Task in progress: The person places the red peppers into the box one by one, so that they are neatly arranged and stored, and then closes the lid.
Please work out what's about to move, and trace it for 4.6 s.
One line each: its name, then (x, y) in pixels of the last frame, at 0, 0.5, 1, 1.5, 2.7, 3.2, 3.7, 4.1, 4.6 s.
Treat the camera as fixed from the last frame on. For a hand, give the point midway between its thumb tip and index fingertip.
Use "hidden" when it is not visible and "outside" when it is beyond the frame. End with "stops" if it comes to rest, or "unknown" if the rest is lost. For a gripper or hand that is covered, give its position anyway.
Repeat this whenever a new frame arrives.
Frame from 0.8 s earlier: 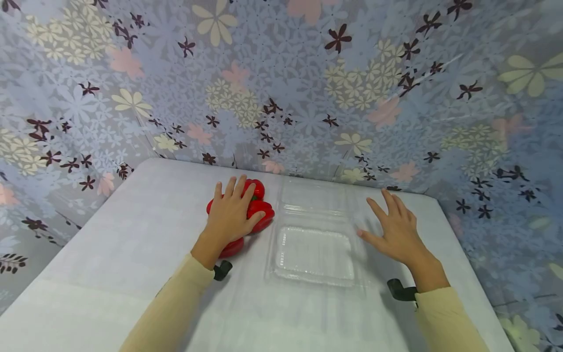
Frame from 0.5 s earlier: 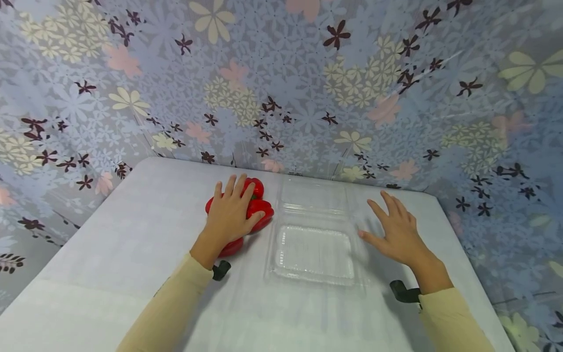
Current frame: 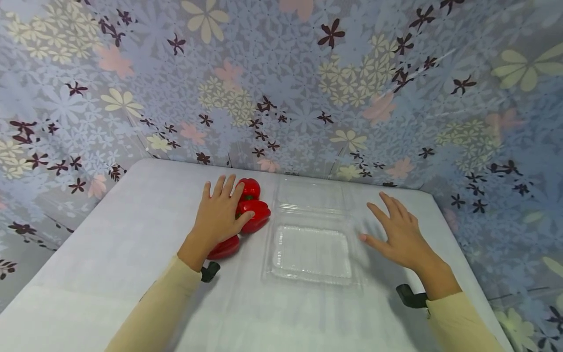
red bell pepper: (223, 245) (223, 245) (223, 245) (223, 245) (224, 237) (223, 238) (223, 238) (223, 236) (227, 233)
left hand: (255, 198) (241, 214) (225, 231) (224, 236) (235, 238) (234, 240) (234, 241) (233, 240) (238, 235)

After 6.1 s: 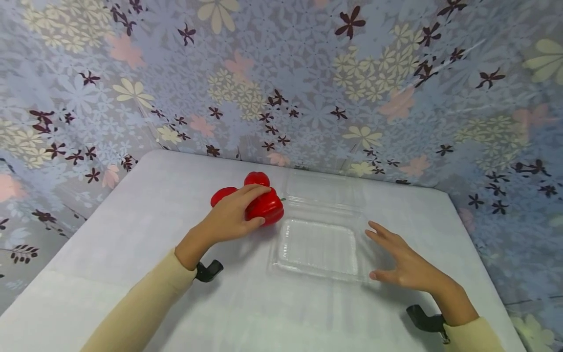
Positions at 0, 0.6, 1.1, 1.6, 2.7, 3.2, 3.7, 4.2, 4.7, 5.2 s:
red bell pepper: (264, 206) (287, 218) (300, 224) (310, 225) (328, 230) (334, 231) (337, 231) stops
left hand: (274, 206) (299, 216) (311, 220) (320, 221) (338, 228) (344, 229) (347, 229) stops

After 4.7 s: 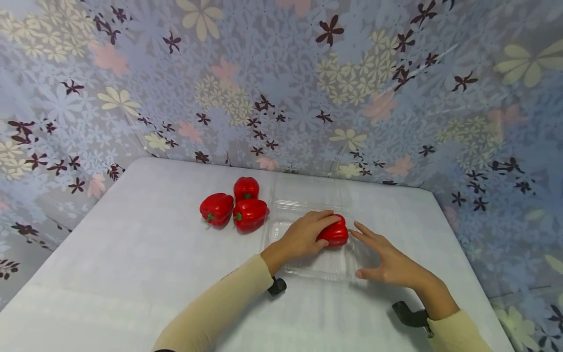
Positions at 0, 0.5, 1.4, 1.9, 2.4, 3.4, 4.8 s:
left hand: (341, 230) (338, 229) (262, 205) (210, 194) (206, 192) (225, 205) (227, 212)

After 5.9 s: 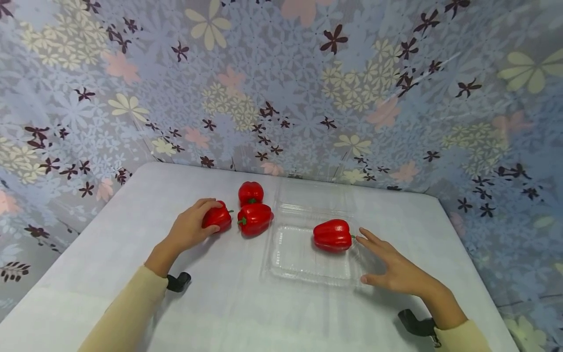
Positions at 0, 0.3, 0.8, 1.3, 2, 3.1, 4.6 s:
red bell pepper: (216, 217) (215, 218) (211, 216) (218, 207) (257, 214) (290, 229) (294, 231)
left hand: (228, 217) (227, 215) (224, 213) (229, 207) (268, 216) (303, 231) (307, 235)

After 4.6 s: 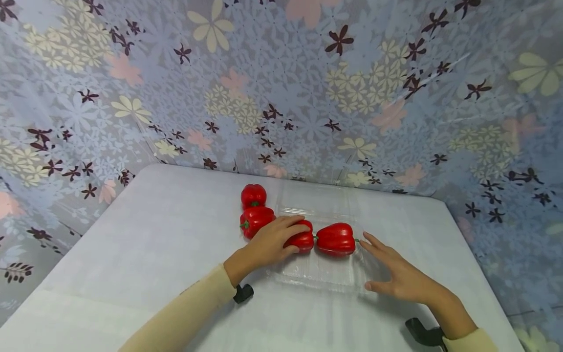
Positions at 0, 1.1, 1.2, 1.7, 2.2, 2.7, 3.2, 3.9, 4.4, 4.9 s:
red bell pepper: (257, 221) (257, 221) (257, 221) (260, 224) (251, 228) (245, 231) (242, 235) (242, 235) (242, 234) (249, 231)
left hand: (310, 239) (286, 216) (279, 217) (266, 225) (263, 228) (250, 221) (255, 230) (252, 232) (250, 229) (258, 227)

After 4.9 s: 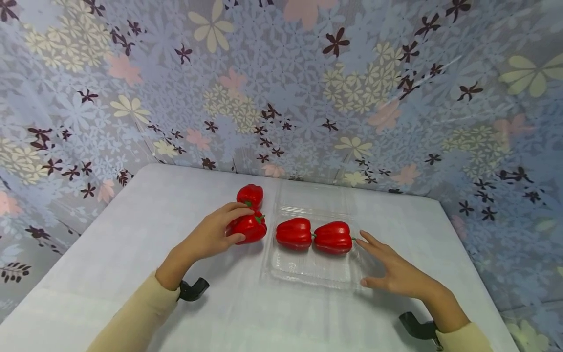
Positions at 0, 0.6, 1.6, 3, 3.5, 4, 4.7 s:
red bell pepper: (248, 227) (258, 228) (312, 252) (335, 266) stops
left hand: (257, 225) (268, 228) (320, 252) (345, 261) (347, 264) (347, 264) (286, 209)

